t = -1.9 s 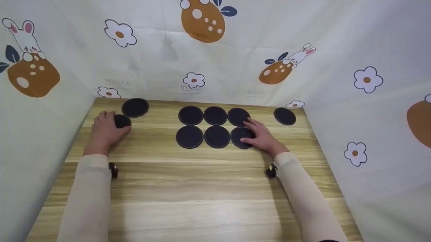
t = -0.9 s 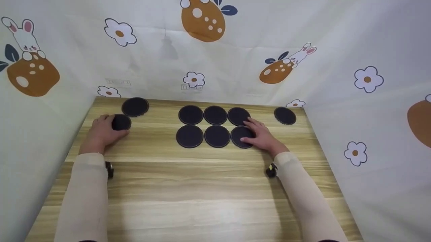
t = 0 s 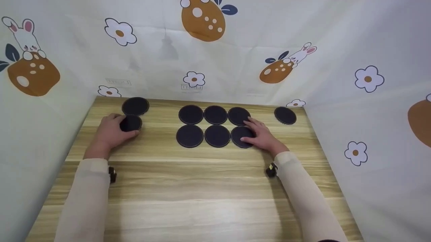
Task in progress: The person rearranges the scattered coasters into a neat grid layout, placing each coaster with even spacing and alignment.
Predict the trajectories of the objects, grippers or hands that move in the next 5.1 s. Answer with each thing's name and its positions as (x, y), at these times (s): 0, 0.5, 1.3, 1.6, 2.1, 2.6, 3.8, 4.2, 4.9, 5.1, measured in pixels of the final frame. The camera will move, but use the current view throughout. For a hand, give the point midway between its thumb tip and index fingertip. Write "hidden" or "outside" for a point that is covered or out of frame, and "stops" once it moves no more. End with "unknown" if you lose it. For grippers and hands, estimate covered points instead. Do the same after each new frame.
round black coaster: (129, 124) (137, 125) (156, 132) (165, 136) (179, 145) (188, 152) (191, 160) stops
left hand: (129, 126) (137, 127) (156, 135) (166, 139) (179, 147) (188, 154) (192, 162) stops

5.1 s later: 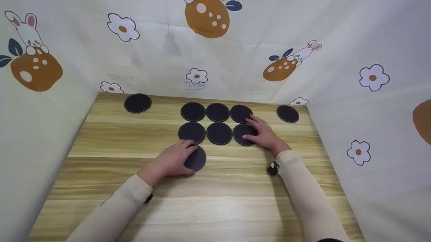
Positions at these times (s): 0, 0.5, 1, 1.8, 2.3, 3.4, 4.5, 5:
round black coaster: (137, 103) (137, 103) (137, 103) (138, 101) (138, 101) (139, 103) (170, 107) (181, 110)
left hand: (194, 161) (194, 161) (182, 140) (140, 102) (138, 104) (141, 106) (171, 110) (183, 114)

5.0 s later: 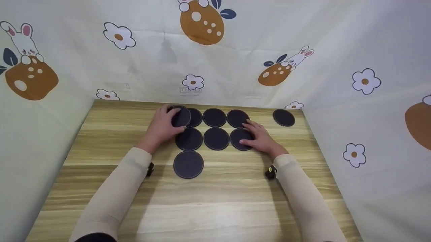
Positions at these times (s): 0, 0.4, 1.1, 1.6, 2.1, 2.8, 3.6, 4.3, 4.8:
round black coaster: (178, 116) (191, 122) (207, 133) (212, 137) (217, 147) (220, 158) (221, 164) stops
left hand: (180, 120) (193, 126) (208, 138) (214, 143) (218, 153) (221, 164) (222, 169) stops

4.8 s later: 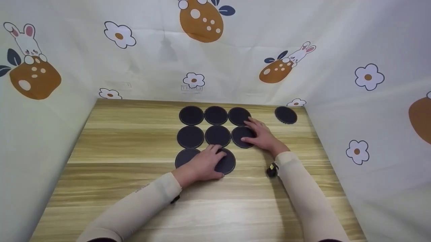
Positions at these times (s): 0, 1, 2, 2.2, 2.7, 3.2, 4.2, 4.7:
left hand: (223, 166) (222, 165) (189, 149) stops
right hand: (241, 132) (242, 129) (258, 138) (262, 136) (272, 130) (283, 118) stops

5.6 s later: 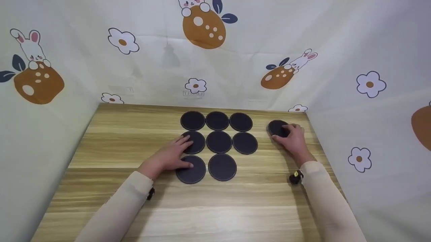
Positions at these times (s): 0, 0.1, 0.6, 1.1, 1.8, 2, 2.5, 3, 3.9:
round black coaster: (279, 130) (277, 131) (268, 141) (260, 150) (254, 157) (254, 157) (252, 164) (251, 167) (250, 168)
right hand: (275, 133) (274, 135) (264, 147) (256, 156) (251, 164) (251, 165) (248, 170) (247, 173) (247, 175)

